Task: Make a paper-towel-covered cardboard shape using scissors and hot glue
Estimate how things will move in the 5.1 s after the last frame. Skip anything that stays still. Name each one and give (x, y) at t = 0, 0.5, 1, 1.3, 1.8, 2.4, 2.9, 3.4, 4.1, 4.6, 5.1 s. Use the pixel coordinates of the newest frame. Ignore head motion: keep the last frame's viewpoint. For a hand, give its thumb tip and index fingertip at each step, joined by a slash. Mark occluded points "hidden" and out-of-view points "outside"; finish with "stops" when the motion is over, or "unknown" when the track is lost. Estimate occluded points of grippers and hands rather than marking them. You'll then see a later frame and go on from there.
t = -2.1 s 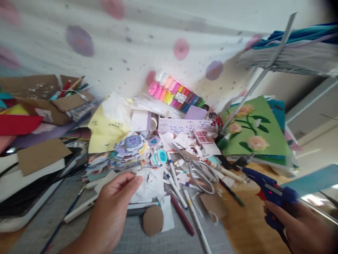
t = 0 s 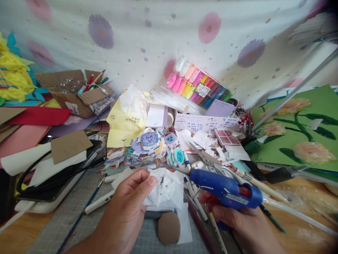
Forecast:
blue hot glue gun: (226, 190) (219, 199) (222, 199) (211, 204) (214, 194) (207, 207) (206, 207) (207, 215) (206, 212) (203, 218) (210, 219)
right hand: (213, 207)/(206, 200) (207, 213)/(202, 205) (207, 212)/(203, 203) (200, 210)/(198, 213) (200, 209)/(197, 200) (197, 212)/(195, 216) (194, 211)/(193, 215) (196, 217)/(193, 217) (197, 214)/(192, 210) (196, 219)/(190, 215) (198, 219)/(193, 213)

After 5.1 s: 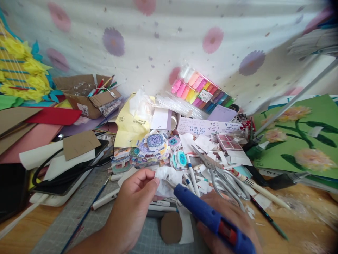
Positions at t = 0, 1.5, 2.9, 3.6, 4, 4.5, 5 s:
blue hot glue gun: (211, 217) (212, 216) (206, 214) (204, 217) (204, 219) (210, 210) (210, 218)
right hand: (200, 218)/(195, 211) (199, 217)/(196, 217) (200, 215)/(197, 220) (199, 217)/(198, 223) (198, 219)/(198, 223) (199, 212)/(198, 216) (199, 216)/(196, 219)

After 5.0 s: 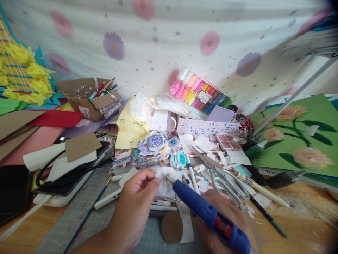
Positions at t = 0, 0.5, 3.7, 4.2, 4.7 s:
blue hot glue gun: (209, 214) (212, 214) outside stops
white paper-towel-covered cardboard disc: (167, 181) (166, 180) (178, 186) (182, 193) (182, 197)
left hand: (161, 177)/(162, 183) (161, 176)/(162, 180) (172, 183)/(170, 181) (176, 186)/(177, 183) (177, 195)/(179, 198)
right hand: (199, 213)/(196, 217) (200, 214)/(198, 215) outside (200, 187)/(201, 193) (194, 193)/(194, 203)

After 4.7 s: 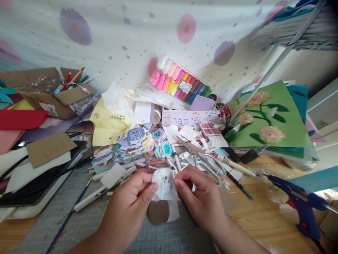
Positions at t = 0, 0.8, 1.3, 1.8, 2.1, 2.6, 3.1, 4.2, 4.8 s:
white paper-towel-covered cardboard disc: (164, 184) (168, 189) (169, 190) (170, 195) (166, 186) (165, 186) (162, 182) (169, 208) (167, 200)
left hand: (159, 183)/(161, 186) (162, 184)/(165, 189) (165, 185)/(166, 192) (167, 192)/(164, 204) (162, 181)/(165, 184) (165, 185)/(165, 188) (162, 178)/(164, 176) (166, 188)/(164, 200) (169, 191)/(166, 201)
right hand: (175, 178)/(175, 187) (176, 178)/(176, 189) (178, 175)/(177, 190) (171, 179)/(174, 187) (182, 171)/(176, 185) (172, 178)/(177, 189) (167, 187)/(173, 189) (172, 202)/(176, 198) (168, 192)/(172, 190)

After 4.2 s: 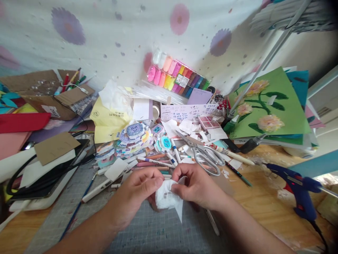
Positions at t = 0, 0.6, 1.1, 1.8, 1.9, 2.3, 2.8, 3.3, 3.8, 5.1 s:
white paper-towel-covered cardboard disc: (168, 195) (166, 189) (163, 182) (164, 185) (164, 186) (162, 187) (162, 186) (163, 187) (159, 188) (159, 174)
left hand: (164, 177)/(163, 189) (167, 180)/(165, 189) (163, 174)/(158, 184) (164, 179)/(159, 188) (164, 178)/(158, 188) (163, 180)/(158, 188) (160, 177)/(155, 187) (162, 181)/(158, 190) (159, 180)/(157, 188) (171, 178)/(167, 165)
right hand: (171, 190)/(175, 186) (167, 181)/(171, 180) (175, 183)/(169, 178) (168, 176)/(170, 175) (168, 175)/(170, 178) (170, 182)/(161, 179) (166, 182)/(166, 173) (172, 181)/(162, 177) (170, 193)/(159, 176) (167, 174)/(175, 177)

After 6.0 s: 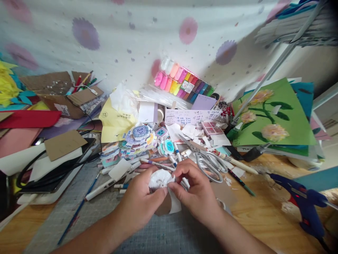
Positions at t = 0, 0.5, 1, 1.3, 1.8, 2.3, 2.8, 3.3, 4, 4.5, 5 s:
white paper-towel-covered cardboard disc: (161, 179) (162, 180) (162, 179) (166, 178) (167, 178) (168, 173) (178, 165) (166, 172) (164, 173) (158, 170) (158, 168)
left hand: (166, 185)/(168, 178) (166, 184)/(167, 175) (165, 188)/(166, 173) (166, 189)/(154, 148) (160, 170)/(160, 175) (172, 184)/(173, 168) (142, 158)/(161, 154) (169, 175)/(172, 172) (167, 175)/(169, 165) (163, 175)/(163, 173) (160, 172)/(161, 172)
right hand: (172, 183)/(175, 180) (177, 185)/(173, 191) (173, 185)/(173, 190) (175, 182)/(179, 184) (175, 179)/(180, 179) (175, 178)/(179, 179) (185, 169)/(190, 169) (174, 179)/(175, 182) (177, 188)/(172, 193) unknown

